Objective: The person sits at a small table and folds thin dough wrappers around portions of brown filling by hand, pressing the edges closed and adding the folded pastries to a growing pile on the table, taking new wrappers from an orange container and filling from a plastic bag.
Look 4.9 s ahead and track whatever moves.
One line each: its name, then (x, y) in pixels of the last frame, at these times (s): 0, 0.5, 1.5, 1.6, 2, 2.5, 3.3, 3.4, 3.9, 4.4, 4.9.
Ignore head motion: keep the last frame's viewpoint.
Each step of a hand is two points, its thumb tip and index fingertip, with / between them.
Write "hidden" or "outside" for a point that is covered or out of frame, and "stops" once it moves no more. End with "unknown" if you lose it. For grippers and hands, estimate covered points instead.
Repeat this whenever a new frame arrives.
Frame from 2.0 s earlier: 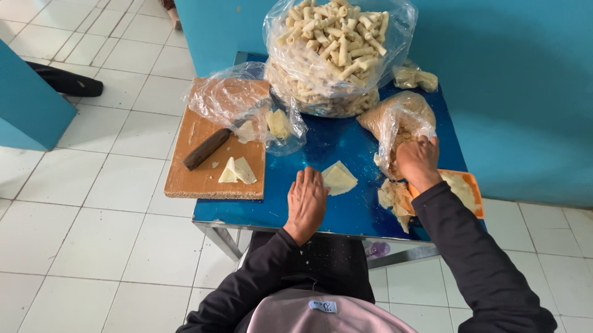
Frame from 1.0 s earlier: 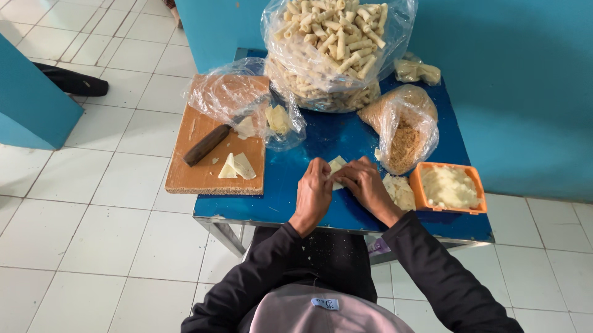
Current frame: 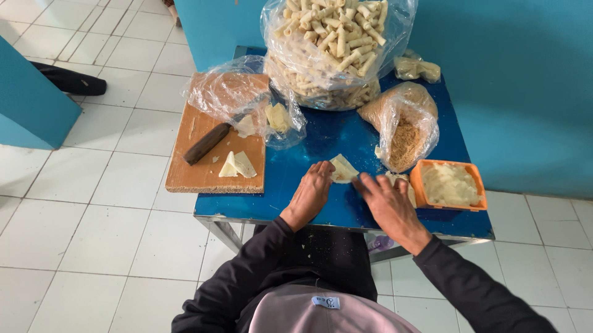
thin pale dough wrapper: (343, 170) (340, 170) (341, 166) (341, 166) (341, 165) (339, 170) (346, 148) (365, 129) hidden hidden hidden
thin pale dough wrapper: hidden hidden hidden hidden hidden hidden (345, 168) (345, 168) (341, 174) (332, 183) (332, 184)
left hand: (329, 179)/(331, 170) (327, 183)/(333, 174) (331, 178)/(332, 175) (334, 180)/(333, 176) (333, 172)/(331, 170) (328, 164)/(329, 161) (326, 166)/(326, 161) (326, 164)/(327, 160) (328, 170)/(326, 170) (320, 182)/(318, 178) (320, 186)/(318, 175)
right hand: (373, 198)/(356, 180) (348, 189)/(349, 174) (341, 182)/(341, 177) (340, 181)/(341, 176) (340, 178)/(341, 174) (349, 182)/(341, 169) (349, 150)/(352, 125) (367, 135)/(378, 108) (418, 90)/(413, 92) (400, 150)/(404, 158) (401, 148)/(402, 156)

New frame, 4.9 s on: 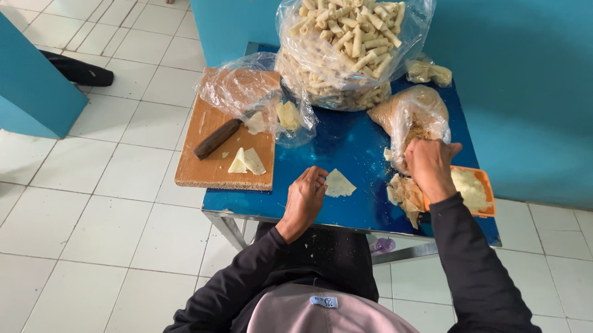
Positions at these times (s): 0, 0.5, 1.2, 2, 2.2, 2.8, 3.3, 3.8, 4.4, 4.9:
thin pale dough wrapper: (338, 184) (334, 183) (342, 182) (338, 180) (339, 179) (338, 178) (338, 177) (333, 170) (340, 148) hidden
left hand: (325, 186)/(325, 174) (329, 182)/(328, 171) (331, 183)/(332, 175) (333, 188)/(334, 184) (333, 189)/(333, 182) (334, 184)/(332, 182) (331, 177)/(330, 177) (319, 178)/(328, 164) (277, 128)/(284, 120) (293, 111)/(295, 107)
right hand: (407, 151)/(409, 159) (336, 184)/(336, 181) (372, 212)/(354, 198) (346, 192)/(344, 183) (346, 182)/(349, 181) (340, 187)/(342, 182) (341, 182)/(342, 177) (352, 180)/(338, 162) (348, 150)/(347, 135) (398, 63)/(393, 51)

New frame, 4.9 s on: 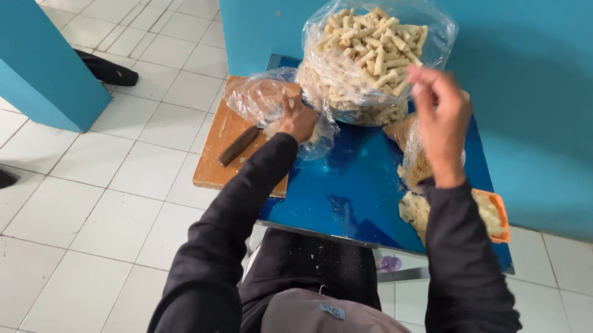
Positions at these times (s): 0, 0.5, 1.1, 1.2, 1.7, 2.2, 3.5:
stack of pale yellow dough wrappers: (313, 132) (303, 105) (341, 179) (340, 183) (341, 184) (335, 183) (317, 185)
small crumpled clear plastic bag: (278, 105) (292, 121) (283, 113) stops
left hand: (308, 122)/(310, 118) (304, 100)/(303, 89) (325, 170)/(335, 166) (324, 172)/(339, 166) (336, 180)/(342, 160) (312, 164)/(340, 153) (308, 178)/(316, 159)
right hand: (417, 83)/(413, 71) (334, 131)/(330, 118) (352, 177)/(350, 172) (351, 183)/(347, 177) (358, 178)/(356, 180) (340, 189)/(339, 180) (364, 174)/(364, 169)

